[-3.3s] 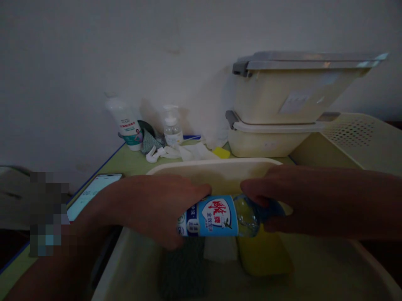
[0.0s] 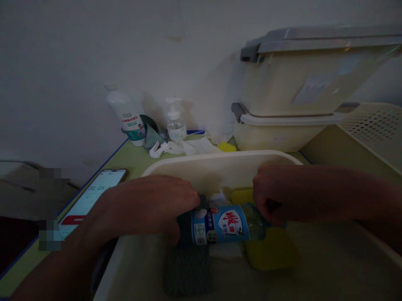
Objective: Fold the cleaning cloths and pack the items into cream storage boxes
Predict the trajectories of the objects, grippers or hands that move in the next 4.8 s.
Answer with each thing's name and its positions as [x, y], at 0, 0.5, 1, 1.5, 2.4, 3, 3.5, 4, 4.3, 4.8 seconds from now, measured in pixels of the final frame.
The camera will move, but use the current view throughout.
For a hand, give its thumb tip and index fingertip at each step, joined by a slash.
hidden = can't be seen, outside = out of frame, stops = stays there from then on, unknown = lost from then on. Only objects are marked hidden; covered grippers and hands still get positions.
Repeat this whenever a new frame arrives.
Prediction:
blue-labeled dish soap bottle: [225, 224] [227, 226] [227, 221] [239, 192] stops
white box lid with gray handle: [333, 33] [333, 33] [333, 33] [333, 33] [333, 33] [333, 33] [337, 33] [345, 13] outside [352, 87]
cream storage box with gray latches: [242, 238] [242, 238] [242, 238] [242, 238] [258, 216] [275, 210] stops
left hand: [176, 225]/[191, 216] [178, 223]/[188, 218] [181, 232]/[191, 215] [195, 221]/[207, 189] [170, 191]/[174, 151] [218, 101]/[201, 81] [288, 49]/[265, 33] [294, 32]/[285, 17] [278, 44]/outside [219, 176]/[199, 89]
right hand: [280, 208]/[275, 225] [277, 206]/[276, 219] [278, 213]/[274, 224] [282, 202]/[275, 216] [338, 201]/[318, 156] outside outside outside outside unknown

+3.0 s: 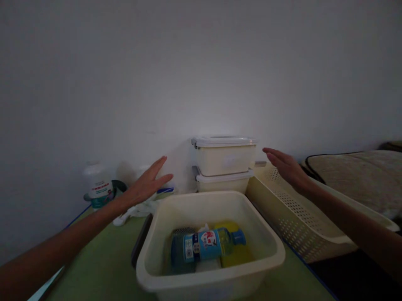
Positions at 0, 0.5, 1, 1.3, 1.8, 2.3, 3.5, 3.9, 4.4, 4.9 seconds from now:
white box lid with gray handle: [226, 139] [227, 139] [226, 135] [225, 130] [218, 171] [212, 209] [213, 229] [213, 229] [216, 233] [216, 230]
left hand: [173, 173]/[165, 158] [205, 148]/[198, 138] [204, 144]/[203, 135] [196, 151]/[185, 130] [164, 222]/[156, 177] [139, 291]/[137, 226] [147, 215]/[156, 187] [195, 234]/[197, 204] [197, 236]/[197, 207] [187, 221]/[193, 205]
right hand: [265, 152]/[259, 148] [257, 137]/[253, 135] [255, 133]/[254, 130] [261, 133]/[261, 126] [275, 191]/[278, 175] [276, 242]/[278, 221] [259, 210]/[249, 189] [220, 220]/[215, 195] [222, 222]/[216, 197] [230, 209]/[220, 192]

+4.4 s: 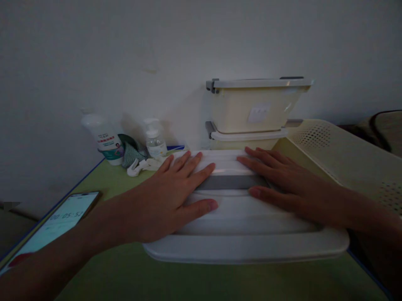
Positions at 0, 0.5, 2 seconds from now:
left hand: [215, 201]/[213, 167] [201, 184]/[209, 165] [164, 186]/[139, 143]
right hand: [248, 189]/[238, 157] [259, 174]/[245, 152] [279, 174]/[288, 153]

